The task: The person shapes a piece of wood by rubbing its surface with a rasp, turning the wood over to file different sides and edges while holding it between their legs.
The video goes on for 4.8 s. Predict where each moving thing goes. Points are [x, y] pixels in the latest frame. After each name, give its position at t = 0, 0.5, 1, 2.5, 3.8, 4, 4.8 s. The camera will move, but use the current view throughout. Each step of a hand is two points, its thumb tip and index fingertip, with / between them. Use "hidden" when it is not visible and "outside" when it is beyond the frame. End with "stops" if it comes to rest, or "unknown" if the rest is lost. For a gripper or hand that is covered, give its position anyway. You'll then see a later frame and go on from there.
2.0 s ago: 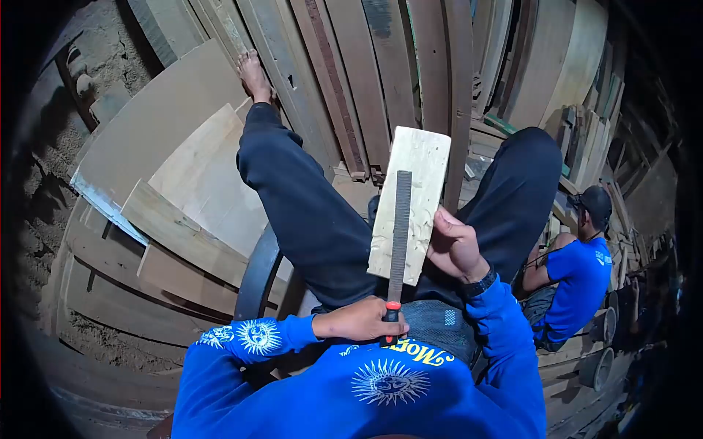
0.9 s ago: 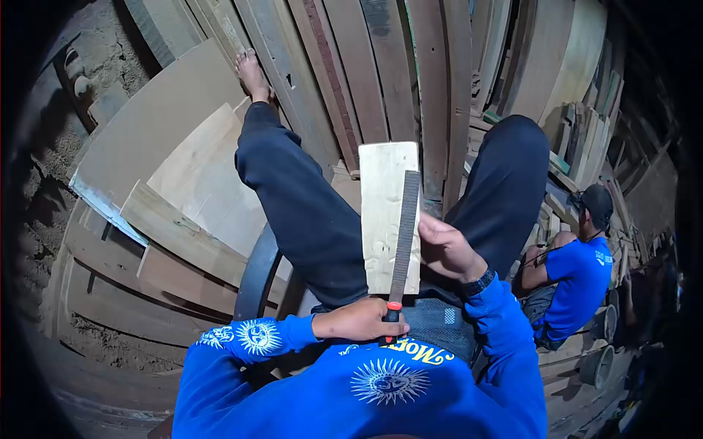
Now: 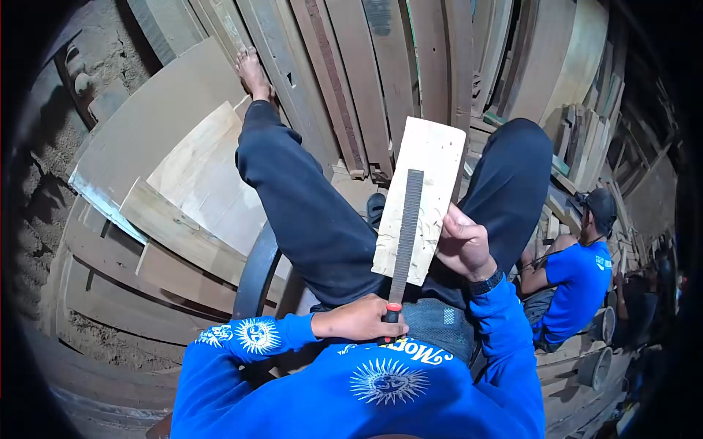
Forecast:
pale wooden block: [420, 201] [421, 195] [411, 204] [403, 220] [420, 207] [393, 225] [426, 202]
right hand: [447, 212]/[419, 194] [449, 207]/[424, 190] [439, 214]/[412, 195] [434, 238]/[403, 212] [432, 240]/[420, 199] [411, 257]/[399, 205] [433, 242]/[425, 191]

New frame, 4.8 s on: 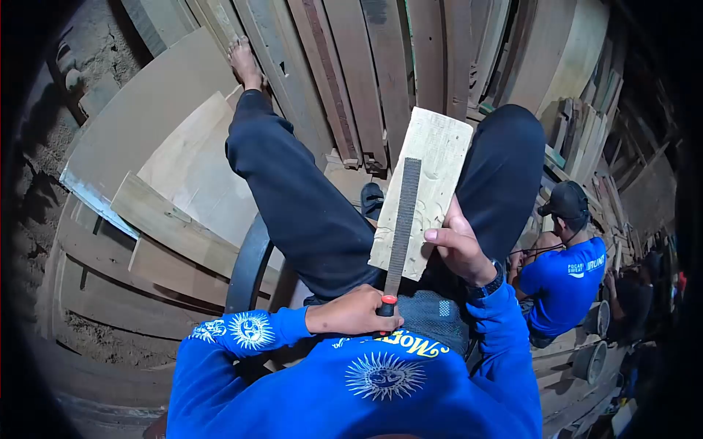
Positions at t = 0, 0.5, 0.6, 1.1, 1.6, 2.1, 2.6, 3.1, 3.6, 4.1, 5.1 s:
pale wooden block: [422, 193] [425, 190] [418, 195] [430, 190] [427, 191] [420, 195] [404, 206] [397, 208] [414, 196] [433, 197] [453, 219]
rasp with red and black handle: [400, 245] [403, 248] [400, 246] [406, 247] [404, 246] [400, 247] [398, 246] [391, 244] [398, 232] [389, 225] [387, 233]
left hand: [396, 321]/[389, 319] [396, 324]/[388, 321] [396, 324]/[390, 322] [395, 323]/[387, 320] [393, 321]/[389, 319] [396, 321]/[393, 320] [398, 320]/[393, 321] [399, 312]/[394, 319] [387, 277]/[375, 286] [361, 269]/[349, 278] [351, 267]/[335, 271]
right hand: [428, 235]/[420, 181] [431, 235]/[429, 180] [426, 241]/[421, 183] [433, 235]/[430, 180] [430, 235]/[430, 180] [424, 234]/[424, 180] [411, 238]/[411, 188] [405, 239]/[403, 191] [425, 244]/[411, 192] [419, 245]/[414, 204] [443, 256]/[441, 223]

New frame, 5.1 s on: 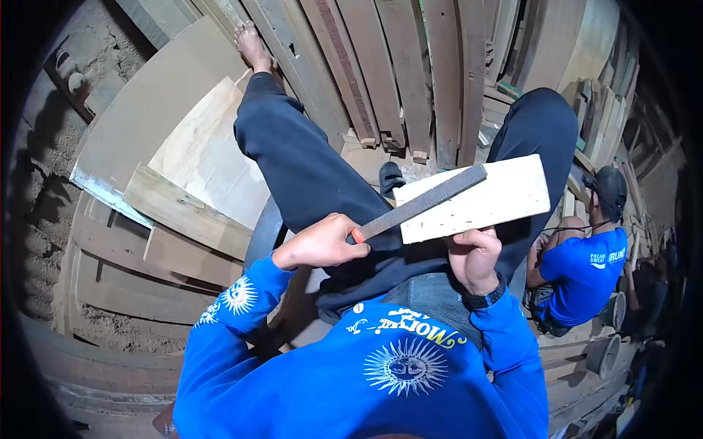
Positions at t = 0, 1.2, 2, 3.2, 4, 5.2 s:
pale wooden block: [472, 199] [466, 200] [449, 205] [430, 212] [428, 211] [465, 193]
rasp with red and black handle: [403, 213] [412, 228] [417, 232] [409, 245] [406, 243] [408, 220]
left hand: [366, 249]/[349, 254] [369, 259]/[359, 258] [376, 267]/[362, 267] [265, 22]/[248, 14] unknown
right hand: [462, 238]/[460, 202] [462, 239]/[459, 197] [451, 239]/[438, 208] [426, 221]/[418, 209] [424, 222]/[414, 212] [471, 220]/[452, 196]

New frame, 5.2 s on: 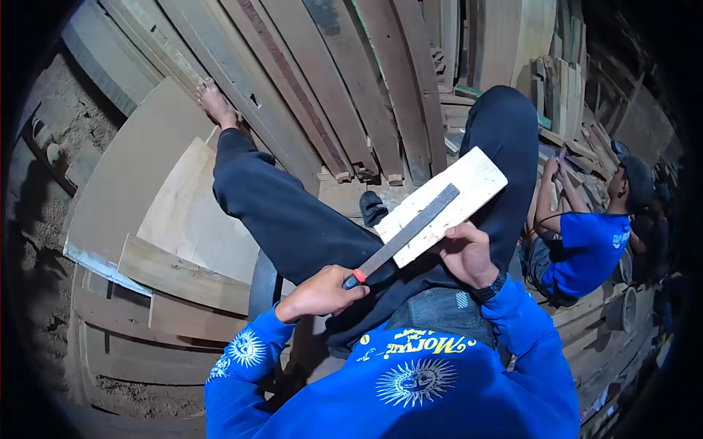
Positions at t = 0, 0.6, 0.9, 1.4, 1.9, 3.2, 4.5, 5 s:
pale wooden block: [440, 207] [429, 219] [440, 211] [436, 213] [436, 215] [442, 214] [432, 218] [420, 230]
rasp with red and black handle: [393, 246] [398, 248] [398, 247] [395, 247] [395, 252] [395, 255] [398, 258] [407, 263]
left hand: [368, 291]/[353, 300] [371, 292]/[356, 301] [369, 292]/[355, 299] [369, 292]/[358, 295] [368, 293]/[354, 303] [375, 292]/[358, 302] [378, 296]/[358, 304] [382, 301]/[363, 302]
right hand: [452, 231]/[430, 213] [439, 249]/[419, 225] [454, 242]/[433, 215] [450, 240]/[434, 219] [452, 246]/[430, 219] [451, 243]/[435, 217] [446, 249]/[428, 224] [436, 261]/[417, 235]

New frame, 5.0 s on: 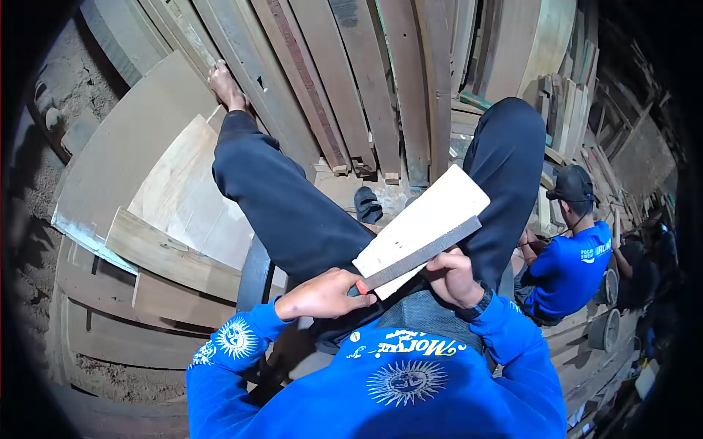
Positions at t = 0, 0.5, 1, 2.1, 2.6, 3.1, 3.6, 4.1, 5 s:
pale wooden block: [422, 232] [418, 233] [422, 232] [422, 233] [433, 225] [449, 217] [449, 218] [451, 219] [441, 222]
right hand: [435, 264]/[418, 236] [429, 264]/[411, 237] [434, 265]/[414, 238] [433, 265]/[415, 239] [442, 259]/[426, 228] [457, 250]/[443, 219] [457, 254]/[442, 220] [457, 253]/[444, 218] [451, 256]/[433, 222]

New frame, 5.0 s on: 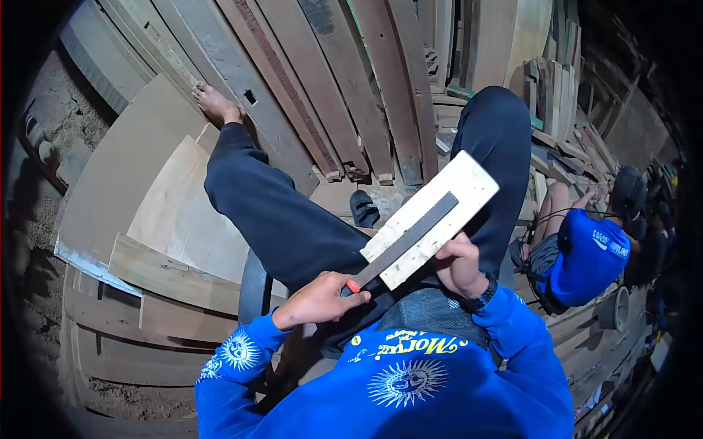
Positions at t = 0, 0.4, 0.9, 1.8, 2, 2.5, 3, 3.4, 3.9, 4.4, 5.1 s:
pale wooden block: [429, 219] [417, 229] [426, 222] [431, 219] [428, 221] [431, 217] [436, 215] [435, 216] [424, 224] [423, 223] [444, 210]
right hand: [443, 253]/[422, 221] [428, 264]/[408, 234] [433, 256]/[416, 227] [444, 253]/[423, 222] [439, 256]/[419, 226] [442, 252]/[422, 222] [447, 250]/[428, 219] [449, 249]/[428, 219] [436, 259]/[416, 226] [434, 256]/[416, 226] [458, 243]/[439, 211]

